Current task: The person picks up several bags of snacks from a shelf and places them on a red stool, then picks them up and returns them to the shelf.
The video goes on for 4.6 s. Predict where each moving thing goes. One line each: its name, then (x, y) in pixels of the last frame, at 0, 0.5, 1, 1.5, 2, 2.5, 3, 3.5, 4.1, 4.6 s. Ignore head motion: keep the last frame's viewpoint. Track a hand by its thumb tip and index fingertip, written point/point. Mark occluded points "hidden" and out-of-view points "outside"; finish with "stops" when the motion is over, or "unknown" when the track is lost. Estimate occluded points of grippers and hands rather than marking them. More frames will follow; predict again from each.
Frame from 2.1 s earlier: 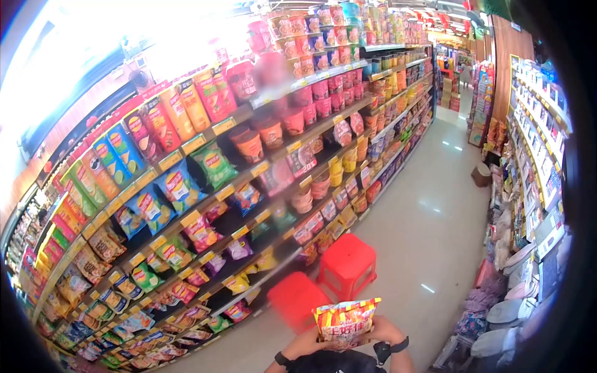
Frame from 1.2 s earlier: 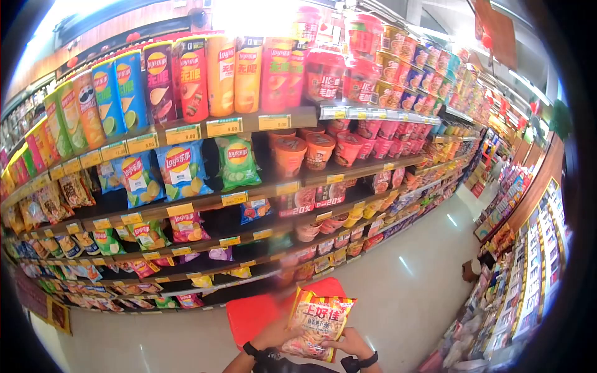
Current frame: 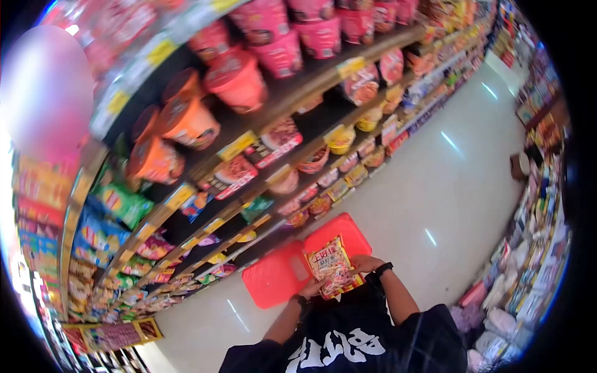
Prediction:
red and yellow striped snack bag: (333, 268) (345, 254) (344, 235) stops
left hand: (328, 276)/(328, 277) (341, 260)/(341, 260) (338, 255)/(339, 252) (329, 265)/(329, 264) (324, 275)/(325, 276) (280, 348)/(283, 344) outside/(292, 371) outside/(264, 372) (215, 365)/(218, 362) (200, 346)/(204, 343)
right hand: (347, 276)/(347, 268) (357, 259)/(358, 254) (354, 243)/(355, 234) (351, 245)/(352, 236) (364, 255)/(366, 254) (367, 294)/(366, 293) (359, 313)/(362, 311) (306, 333)/(309, 330) (249, 329)/(254, 329) (218, 316)/(220, 315)

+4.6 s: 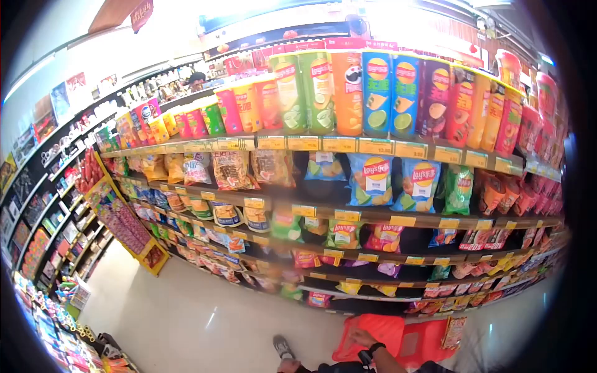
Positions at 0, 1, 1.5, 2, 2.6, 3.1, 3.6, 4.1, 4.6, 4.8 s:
yellow Oishi snack bag: (233, 170) (233, 170) (231, 168) (227, 172) (236, 236) (272, 255) (298, 274) (318, 299) (360, 315) (369, 332)
left hand: (293, 352)/(299, 352) (217, 229)/(221, 228) (220, 192)/(215, 181) (207, 191)/(204, 181) (226, 263)/(228, 253) (246, 270)/(261, 265) (277, 275)/(288, 275) (297, 300)/(310, 295) (354, 330)/(356, 324) (367, 340)/(364, 337)
right hand: (349, 336)/(348, 336) (255, 189)/(256, 185) (240, 192)/(249, 177) (240, 191)/(246, 180) (242, 244)/(246, 229) (282, 268)/(287, 266) (299, 287)/(308, 286) (309, 305)/(310, 301) (367, 327)/(369, 325) (378, 340)/(380, 343)

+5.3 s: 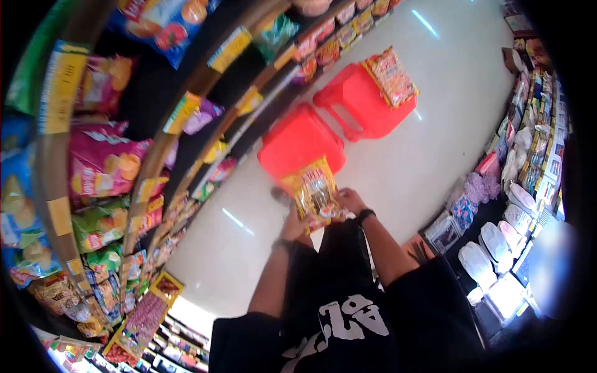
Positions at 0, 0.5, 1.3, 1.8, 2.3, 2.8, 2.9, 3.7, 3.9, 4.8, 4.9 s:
yellow Oishi snack bag: (314, 194) (289, 164) (295, 165) stops
left hand: (310, 213)/(303, 200) (285, 193)/(280, 187) (282, 213)/(282, 211) (302, 243)/(299, 240) (252, 242)/(252, 235) (188, 264)/(191, 259) (172, 268)/(173, 263) (74, 312)/(67, 313) (75, 310)/(69, 309) (78, 321)/(70, 316) (78, 319)/(71, 318)
right hand: (332, 195)/(336, 196) (305, 167)/(311, 158) (341, 187)/(346, 186) (361, 201)/(362, 203) (325, 198)/(325, 197) (206, 227)/(205, 220) (170, 250)/(169, 242) (72, 305)/(58, 300) (72, 303)/(62, 300) (72, 309)/(68, 307) (72, 307)/(67, 304)

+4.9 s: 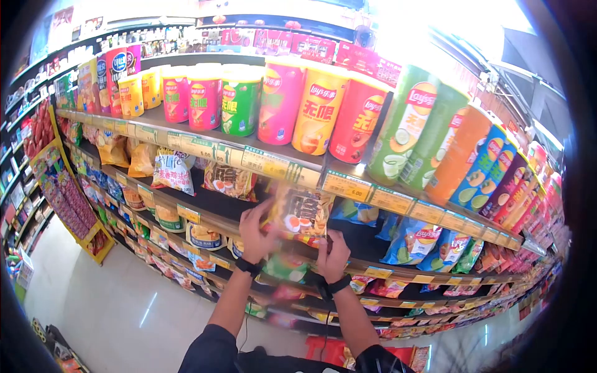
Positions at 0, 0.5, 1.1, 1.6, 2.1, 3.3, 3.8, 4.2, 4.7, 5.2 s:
yellow Oishi snack bag: (355, 362) (355, 362) (355, 362) (355, 362) (355, 362) (355, 362) (356, 360) (352, 357) (341, 358) (342, 360)
yellow Oishi snack bag: (300, 211) (301, 262) (319, 322) (370, 345) (384, 361) outside (379, 370) (368, 366) stops
left hand: (279, 224)/(268, 201) (276, 296)/(261, 271) (310, 345)/(315, 321) (366, 358)/(370, 337) (380, 372)/(386, 356) outside outside/(360, 366) (353, 365)/(353, 359) (347, 363)/(341, 354) (348, 364)/(342, 354)
right hand: (324, 239)/(327, 232) (318, 300)/(332, 274) (328, 345)/(336, 319) (378, 362)/(378, 347) outside/(396, 358) outside (385, 371)/(383, 371) (376, 366)/(375, 367) (376, 360)/(379, 359) (376, 363)/(376, 365)

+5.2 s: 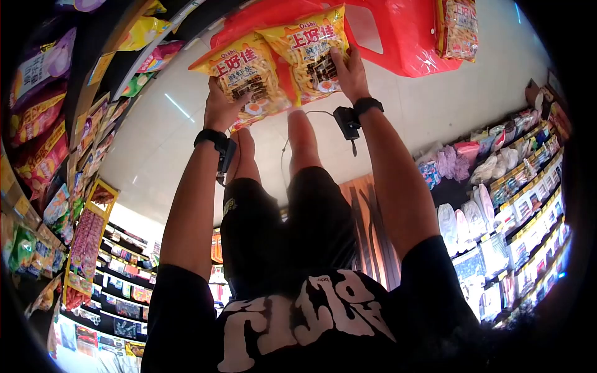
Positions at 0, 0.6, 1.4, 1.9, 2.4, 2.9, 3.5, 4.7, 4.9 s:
yellow Oishi snack bag: (243, 80) (250, 76) (245, 63) stops
left hand: (250, 94)/(224, 75) (255, 87)/(225, 68) (249, 69)/(211, 69) (281, 87)/(247, 41) (277, 88)/(244, 40) (250, 91)/(206, 63) (264, 163)/(255, 152) (69, 260)/(67, 252) (60, 305)/(57, 300)
right hand: (333, 49)/(346, 45) (335, 43)/(332, 46) (340, 39)/(356, 30) (286, 53)/(309, 17) (290, 55)/(319, 17) (351, 68)/(372, 57) (359, 147)/(357, 142) (116, 233)/(114, 214) (71, 304)/(64, 290)

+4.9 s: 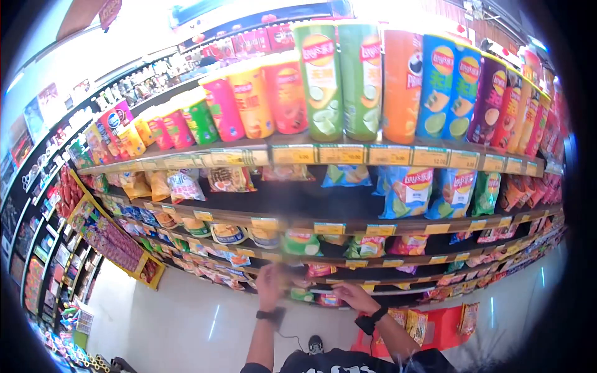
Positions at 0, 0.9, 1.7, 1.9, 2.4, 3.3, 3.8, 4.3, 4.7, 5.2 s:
yellow Oishi snack bag: (287, 173) (287, 173) (284, 178) (285, 179) (288, 182) (322, 311) (370, 308) (401, 320) (408, 329) (402, 347)
left hand: (276, 270)/(277, 267) (281, 190)/(257, 169) (287, 194)/(272, 176) (282, 195)/(273, 183) (273, 186)/(259, 178) (319, 332)/(323, 316) (369, 334)/(375, 320) (392, 333)/(389, 333) (405, 335)/(403, 341) (402, 347)/(395, 349)
right hand: (337, 294)/(333, 289) (286, 195)/(309, 173) (288, 191)/(303, 179) (297, 189)/(307, 188) (301, 196)/(307, 194) (336, 327)/(342, 310) (383, 326)/(389, 311) (425, 328)/(425, 320) (422, 337)/(423, 327) (415, 346)/(406, 346)

